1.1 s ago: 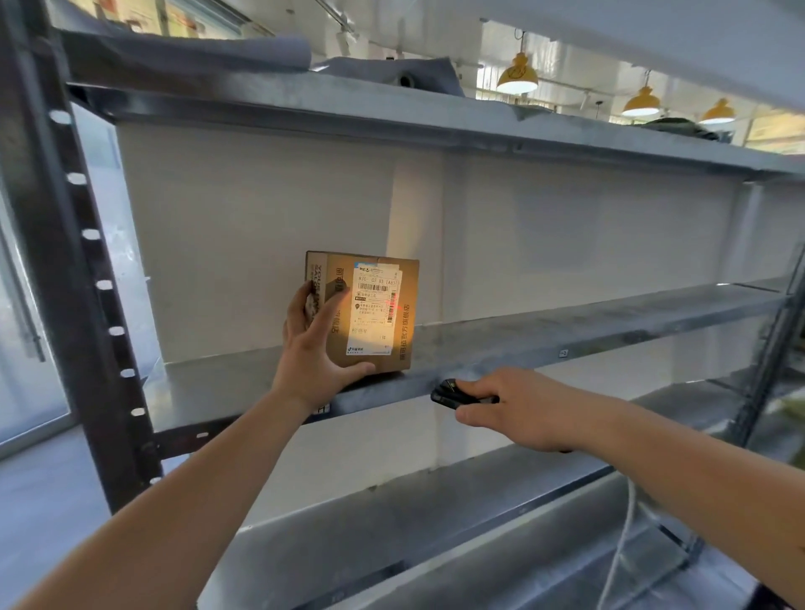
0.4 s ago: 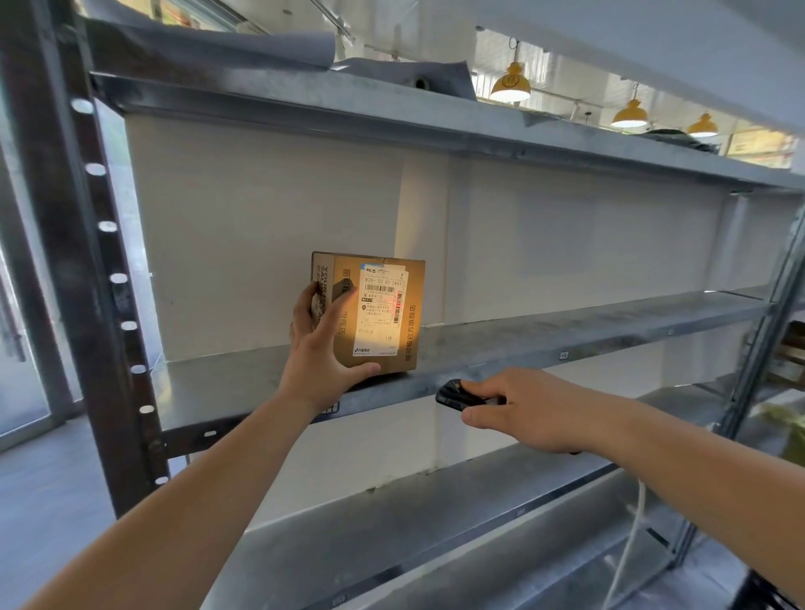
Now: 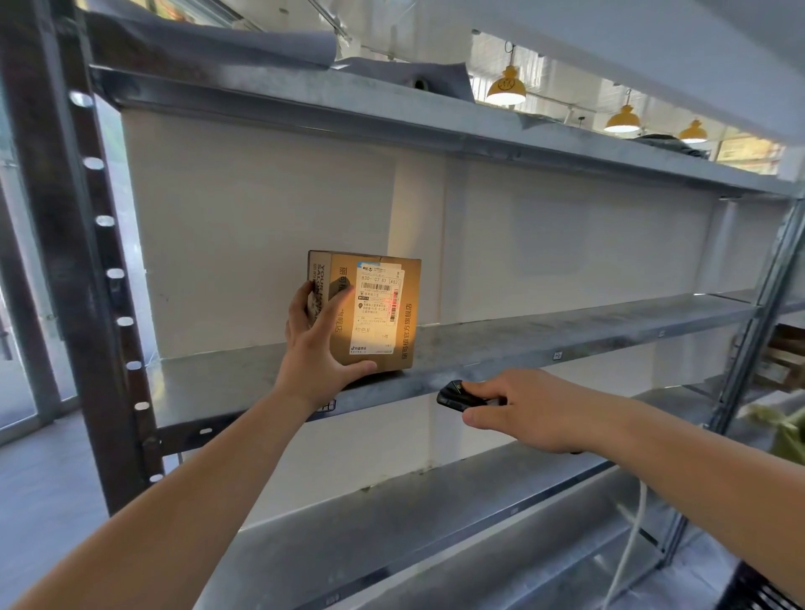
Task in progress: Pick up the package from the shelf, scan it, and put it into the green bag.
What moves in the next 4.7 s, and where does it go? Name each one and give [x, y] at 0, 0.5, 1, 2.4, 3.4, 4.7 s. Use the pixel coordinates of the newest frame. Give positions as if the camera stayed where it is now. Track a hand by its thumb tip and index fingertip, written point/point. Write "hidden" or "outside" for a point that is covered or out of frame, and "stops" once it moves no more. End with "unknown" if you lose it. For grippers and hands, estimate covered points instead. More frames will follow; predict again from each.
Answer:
brown cardboard box with white label: [366, 312] [368, 312] [370, 315] [477, 312] outside outside
black handheld barcode scanner: [465, 399] [468, 398] [474, 402] [532, 401] outside outside
left hand: [373, 366]/[349, 286] [377, 366]/[351, 287] [378, 368]/[350, 290] [461, 375]/[445, 294] outside outside
right hand: [461, 409]/[450, 391] [463, 409]/[454, 386] [470, 412]/[459, 392] [531, 417]/[522, 383] outside outside

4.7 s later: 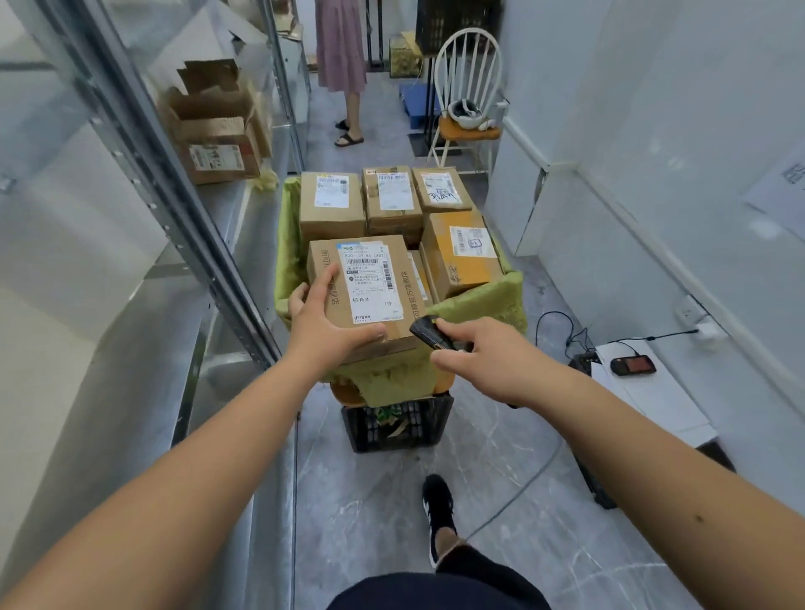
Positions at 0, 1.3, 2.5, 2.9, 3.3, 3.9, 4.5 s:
brown cardboard box with white label: [367, 292] [390, 198] [413, 193] [413, 193] [413, 193] hidden hidden
black handheld barcode scanner: [435, 336] [416, 263] [307, 296] [217, 265] [34, 158] outside outside
left hand: [385, 331]/[340, 261] [386, 283]/[361, 244] [308, 345]/[245, 335] [224, 337]/[135, 316] [73, 241]/outside outside outside
right hand: [436, 348]/[437, 313] [412, 268]/[418, 252] [313, 303]/[288, 282] [227, 271]/[188, 247] [50, 174]/outside outside outside

